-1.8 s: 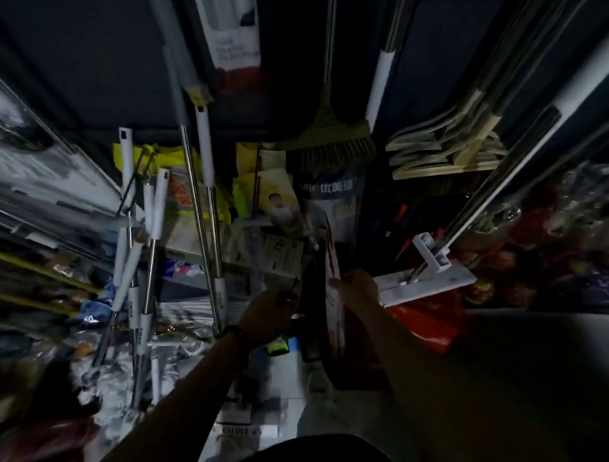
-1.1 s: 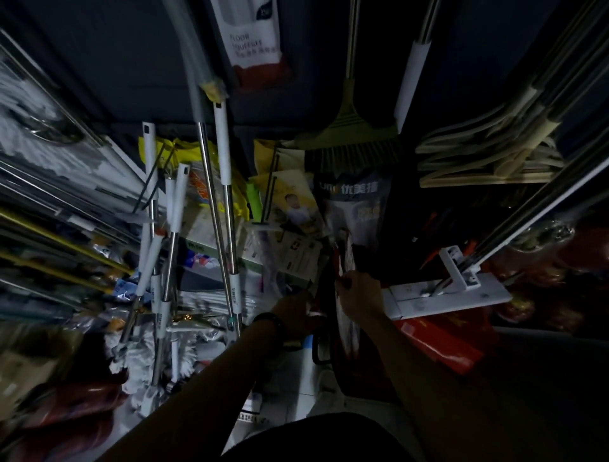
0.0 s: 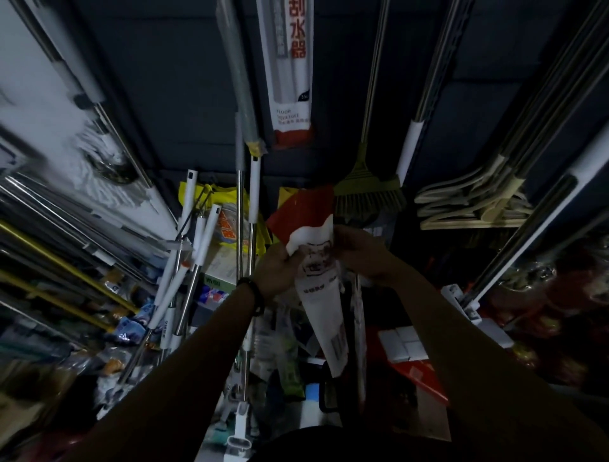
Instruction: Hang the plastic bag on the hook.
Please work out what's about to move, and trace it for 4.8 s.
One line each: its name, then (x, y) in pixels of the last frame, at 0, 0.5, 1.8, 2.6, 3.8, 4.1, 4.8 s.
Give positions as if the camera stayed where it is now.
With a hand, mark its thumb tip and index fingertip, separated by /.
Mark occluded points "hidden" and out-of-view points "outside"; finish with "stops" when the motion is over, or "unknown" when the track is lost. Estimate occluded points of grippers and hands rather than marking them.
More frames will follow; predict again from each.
long white plastic bag with red top: (320, 291) (284, 259) outside outside outside outside (284, 100)
left hand: (310, 244)/(297, 265) (258, 178)/(267, 165) unknown
right hand: (327, 251)/(326, 236) (301, 184)/(293, 179) unknown

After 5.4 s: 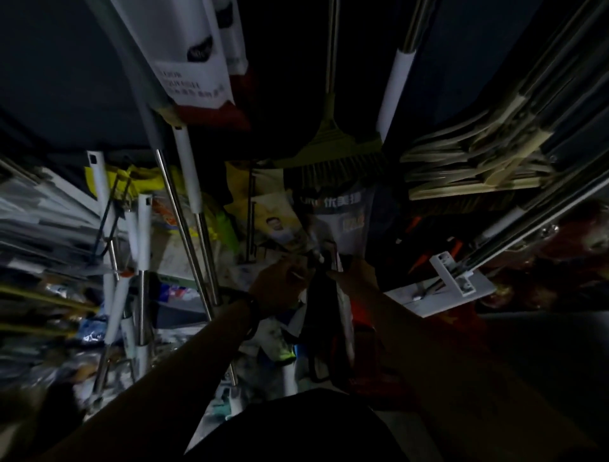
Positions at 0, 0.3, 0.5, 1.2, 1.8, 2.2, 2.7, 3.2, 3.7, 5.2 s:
long white plastic bag with red top: (344, 310) (342, 305) (340, 304) (312, 340) (243, 343) (187, 318) outside hidden hidden hidden
left hand: (306, 280)/(305, 272) (299, 286)/(299, 285) (311, 289)/(309, 287) (341, 315)/(319, 255) (252, 252)/(262, 238) (157, 157)/(174, 129) unknown
right hand: (326, 270)/(343, 263) (343, 260)/(349, 258) (342, 265)/(346, 277) (306, 268)/(321, 280) (295, 220)/(313, 228) (236, 234)/(254, 243) unknown

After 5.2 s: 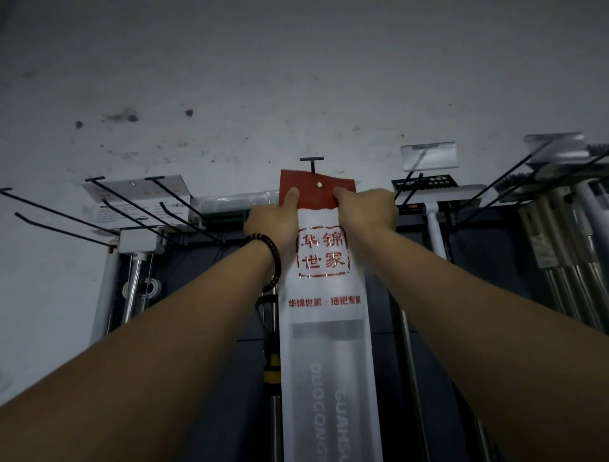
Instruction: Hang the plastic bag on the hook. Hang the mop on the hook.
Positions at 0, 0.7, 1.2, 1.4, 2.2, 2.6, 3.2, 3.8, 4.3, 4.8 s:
long white plastic bag with red top: (327, 343) (334, 346) (327, 361) (326, 376) outside stops
left hand: (293, 185)/(295, 217) (286, 189)/(296, 218) (299, 220)/(298, 254) (298, 268)/(282, 272) outside unknown
right hand: (339, 189)/(342, 207) (337, 185)/(336, 204) (335, 214)/(343, 234) (323, 253)/(345, 240) outside outside outside outside unknown

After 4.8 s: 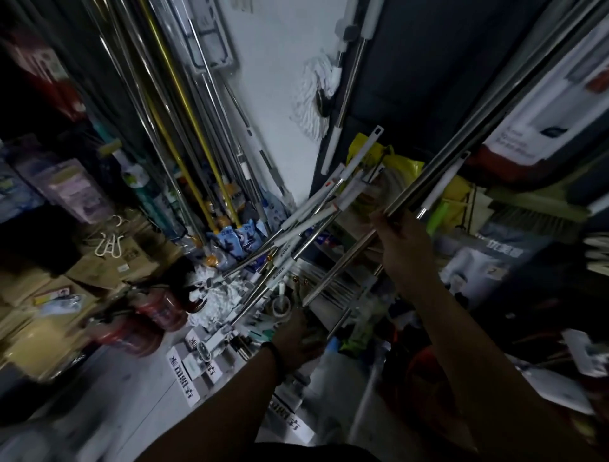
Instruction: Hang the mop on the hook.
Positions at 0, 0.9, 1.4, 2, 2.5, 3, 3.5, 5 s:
green and gray sponge mop: (390, 214) (441, 302) (410, 307) (383, 277) (407, 210) (487, 95) outside outside
left hand: (311, 310)/(316, 328) (361, 293)/(374, 301) (300, 290)/(318, 297) (315, 242)/(312, 235) (371, 190)/(363, 164) outside outside outside
right hand: (375, 206)/(369, 210) (373, 300)/(366, 287) (353, 290)/(374, 294) (371, 286)/(379, 295) (366, 155)/(372, 136) (472, 15)/(460, 38) outside outside

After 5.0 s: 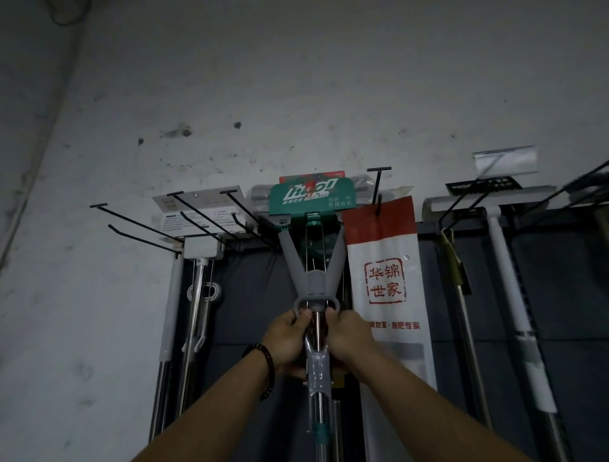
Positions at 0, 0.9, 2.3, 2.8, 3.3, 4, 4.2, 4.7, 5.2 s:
green and gray sponge mop: (318, 357) (325, 386) outside stops
left hand: (308, 309)/(318, 322) (285, 427)/(294, 438) unknown
right hand: (329, 306)/(324, 332) (288, 450)/(289, 427) outside unknown

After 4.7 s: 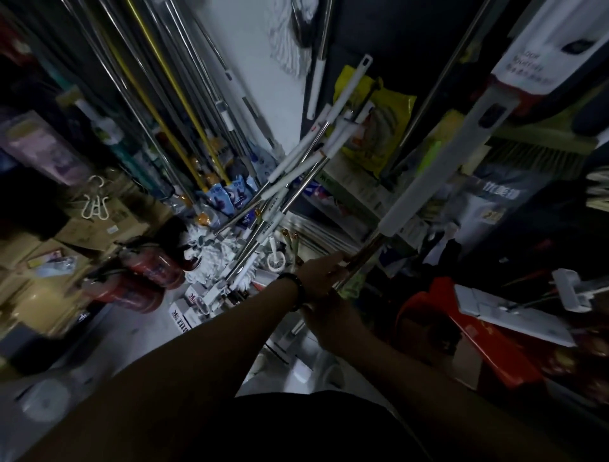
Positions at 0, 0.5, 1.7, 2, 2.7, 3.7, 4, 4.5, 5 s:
white sponge mop with red lettering: (343, 276) (356, 294) (364, 302) (360, 292) (346, 293) (319, 194) (326, 133) outside outside
left hand: (344, 271)/(350, 260) (328, 287)/(325, 280) (301, 304)/(307, 304) (299, 294)/(304, 293) (242, 261)/(257, 269) (293, 140)/(281, 131) (324, 81)/(308, 54) outside unknown
right hand: (310, 303)/(309, 293) (329, 309)/(332, 303) (380, 308)/(406, 297) (374, 305)/(392, 293) (339, 309)/(353, 294) (285, 126)/(289, 113) outside outside unknown

